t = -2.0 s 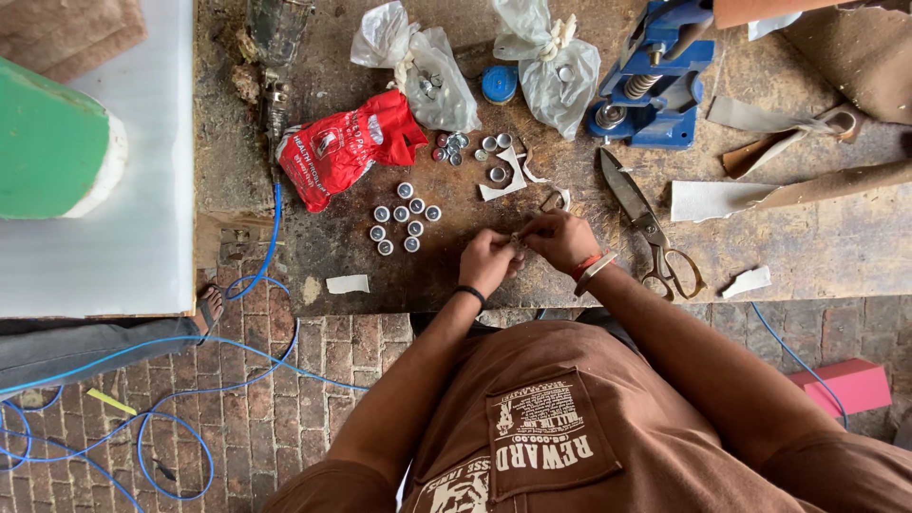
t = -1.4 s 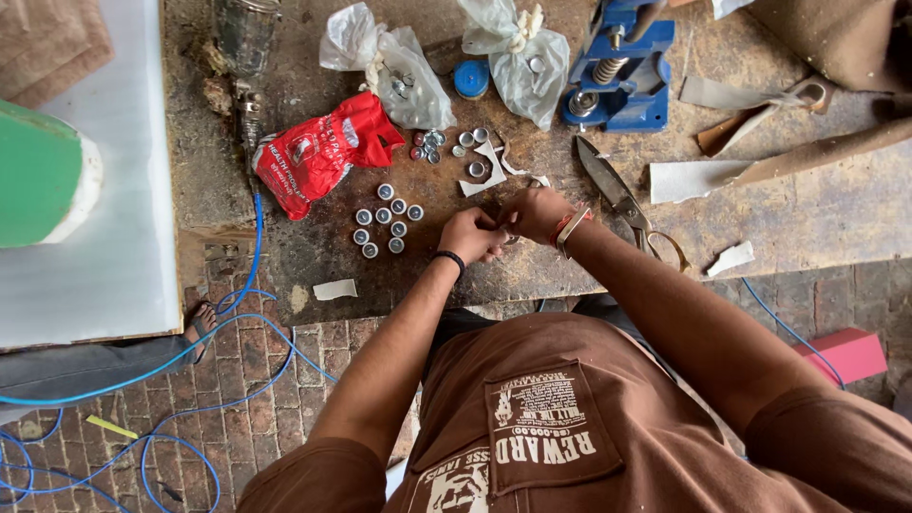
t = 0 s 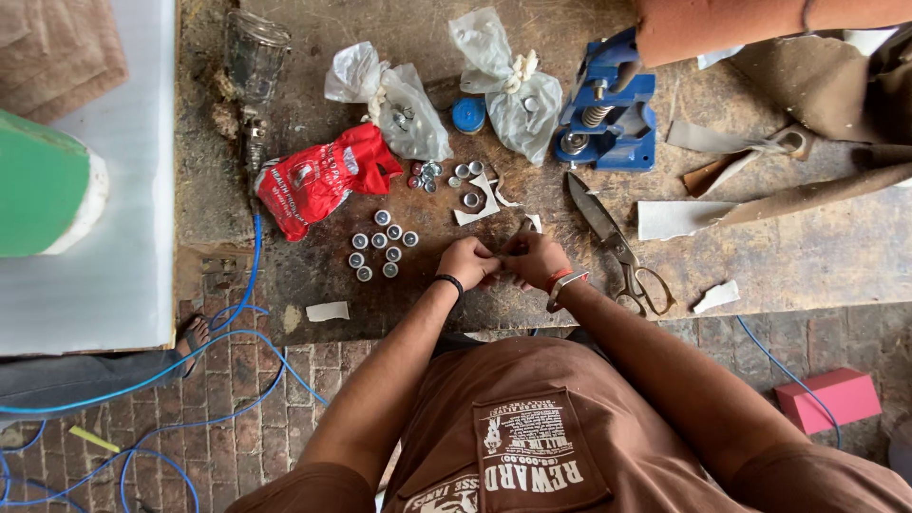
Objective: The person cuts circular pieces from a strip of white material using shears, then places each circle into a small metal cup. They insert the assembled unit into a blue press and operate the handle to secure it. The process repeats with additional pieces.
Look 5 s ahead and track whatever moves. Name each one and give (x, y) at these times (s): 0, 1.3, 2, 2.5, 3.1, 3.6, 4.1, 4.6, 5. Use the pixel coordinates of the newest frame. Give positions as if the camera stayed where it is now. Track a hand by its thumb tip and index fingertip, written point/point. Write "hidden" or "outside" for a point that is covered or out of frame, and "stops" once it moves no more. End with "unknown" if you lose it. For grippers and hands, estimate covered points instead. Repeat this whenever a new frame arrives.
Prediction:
orange padded press handle: (762, 23) (762, 23) (762, 23) (762, 23) (762, 23) (762, 23) (762, 23) (777, 12) (725, 89)
small metal die cup: (502, 265) (529, 273) (537, 283) (560, 236) (558, 224) (546, 175) (562, 145) (566, 151) (559, 155)
left hand: (500, 262)/(488, 260) (441, 185)/(436, 180) (565, 162)/(571, 148) (555, 236)/(564, 231) (549, 224)/(560, 223) (547, 171)/(551, 174) (569, 145)/(567, 134) (586, 156)/(577, 138) (578, 164)/(569, 141)
right hand: (505, 262)/(507, 251) (529, 269)/(518, 262) (538, 281)/(528, 273) (566, 237)/(555, 221) (561, 225)/(554, 214) (592, 205)/(584, 183) (827, 85)/(832, 62) (706, 22)/outside (739, 5)/(741, 45)

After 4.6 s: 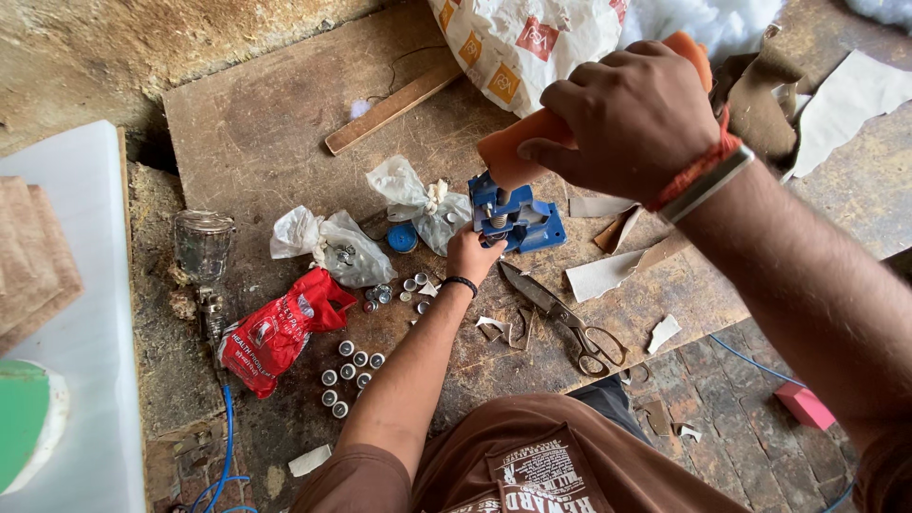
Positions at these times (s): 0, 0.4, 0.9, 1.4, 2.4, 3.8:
orange padded press handle: (591, 114) (588, 163) (573, 171) (564, 180) (591, 85) (591, 85)
small metal die cup: (489, 239) (485, 243) (482, 244) (483, 242) (468, 296) (453, 312)
fabric-covered metal button: hidden hidden hidden hidden (469, 295) (452, 310)
left hand: (506, 239)/(494, 227) (503, 246)/(489, 230) (499, 249)/(485, 233) (497, 247)/(479, 226) (454, 292)/(471, 281) (439, 309)/(451, 302)
right hand: (526, 150)/(563, 115) (556, 124)/(574, 142) (570, 125)/(575, 137) (565, 138)/(572, 153) (499, 311)/(497, 283) (455, 315)/(458, 299)

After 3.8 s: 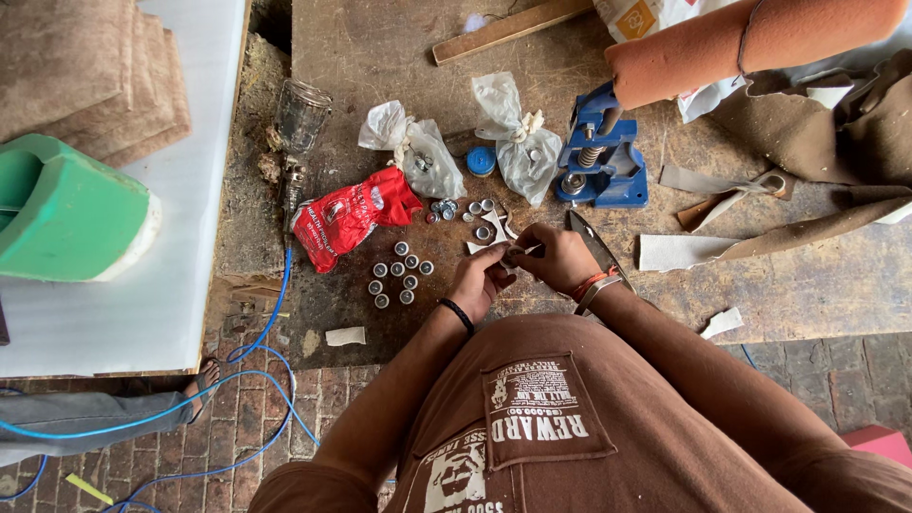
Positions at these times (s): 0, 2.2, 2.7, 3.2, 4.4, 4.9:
large metal shears: (587, 238) (587, 238) (587, 238) (587, 238) (665, 329) (666, 330)
small metal die cup: (513, 255) (495, 284) stops
fabric-covered metal button: (512, 254) (439, 263) (429, 258) (387, 255) (392, 269) (392, 269)
white fabric scrap with round cutouts: (496, 228) (496, 228) (496, 228) (496, 228) (498, 234) (492, 255)
left hand: (499, 250)/(511, 247) (445, 268)/(443, 259) (431, 263)/(428, 251) (389, 251)/(383, 243) (511, 255)/(511, 257) (553, 304)/(549, 281)

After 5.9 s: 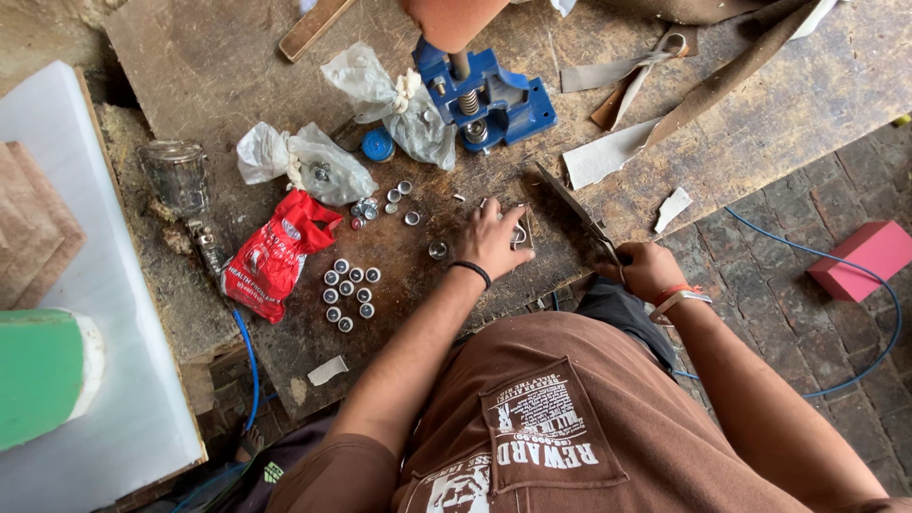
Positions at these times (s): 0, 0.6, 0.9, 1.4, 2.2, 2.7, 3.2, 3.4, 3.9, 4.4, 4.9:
large metal shears: (596, 232) (743, 236) (689, 260) (599, 224) (576, 212) (531, 212) (396, 230) (336, 226) (360, 230) (242, 271) (286, 268)
long brown and white fabric strip: (684, 111) (684, 111) (687, 114) (652, 139) (658, 116) (619, 99) stops
small brown and white fabric piece: hidden hidden hidden hidden (538, 205) (481, 196) (426, 180) (420, 168) (415, 169) (401, 175) (402, 177)
brown and white fabric trimmings: (522, 237) (755, 281) (755, 281) (755, 281) hidden hidden hidden hidden hidden hidden hidden
left hand: (520, 252)/(517, 209) (605, 218)/(602, 197) (570, 188)/(573, 181) (534, 231)/(539, 223) (528, 224)/(532, 221) (465, 208)/(469, 196) (416, 184)/(418, 184) (411, 173)/(412, 170) (407, 175)/(409, 178) (397, 179)/(396, 177) (399, 178)/(399, 179)
right hand: (597, 268)/(612, 267) (699, 297)/(688, 331) (648, 324)/(652, 344) (588, 286)/(591, 298) (580, 264)/(602, 283) (583, 265)/(596, 280) (537, 275)/(546, 270) (519, 271)/(526, 264) (519, 263)/(536, 266) (512, 268)/(525, 259) (516, 257)/(533, 257)

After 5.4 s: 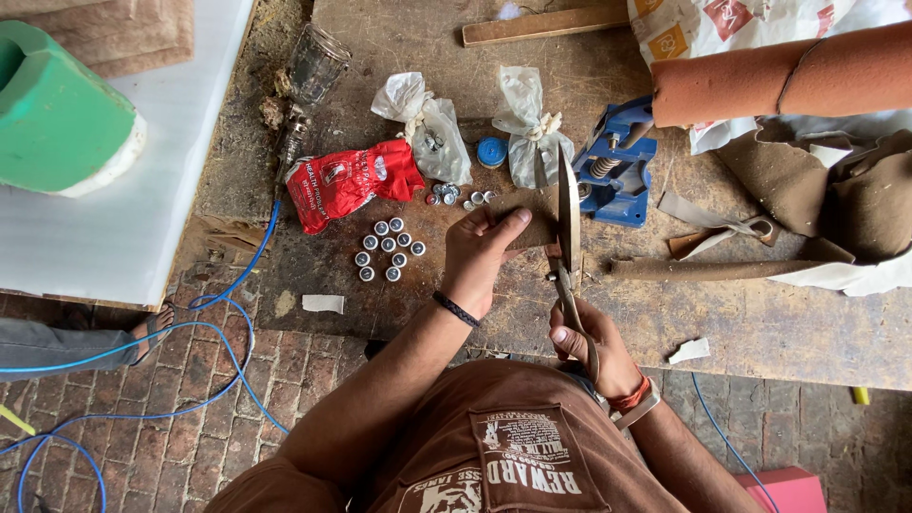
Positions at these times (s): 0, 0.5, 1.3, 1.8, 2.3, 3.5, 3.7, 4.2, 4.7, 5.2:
small brown and white fabric piece: (523, 218) (525, 214) (510, 189) (511, 195) (516, 195) (517, 176) (525, 177) stops
left hand: (522, 217)/(518, 218) (520, 215)/(515, 219) (498, 188)/(495, 186) (532, 208)/(508, 182) (539, 212)/(512, 180) (515, 185)/(491, 156) (526, 190)/(503, 164) (526, 191)/(503, 160) (525, 187)/(501, 164) (522, 180)/(496, 150)
right hand: (552, 333)/(555, 329) (555, 336)/(556, 330) (564, 340)/(578, 348) (561, 342)/(565, 336) (568, 337)/(580, 344) (563, 339)/(576, 347) (565, 339)/(569, 338) (566, 335)/(580, 340) (565, 334)/(575, 335) (565, 339)/(582, 346)

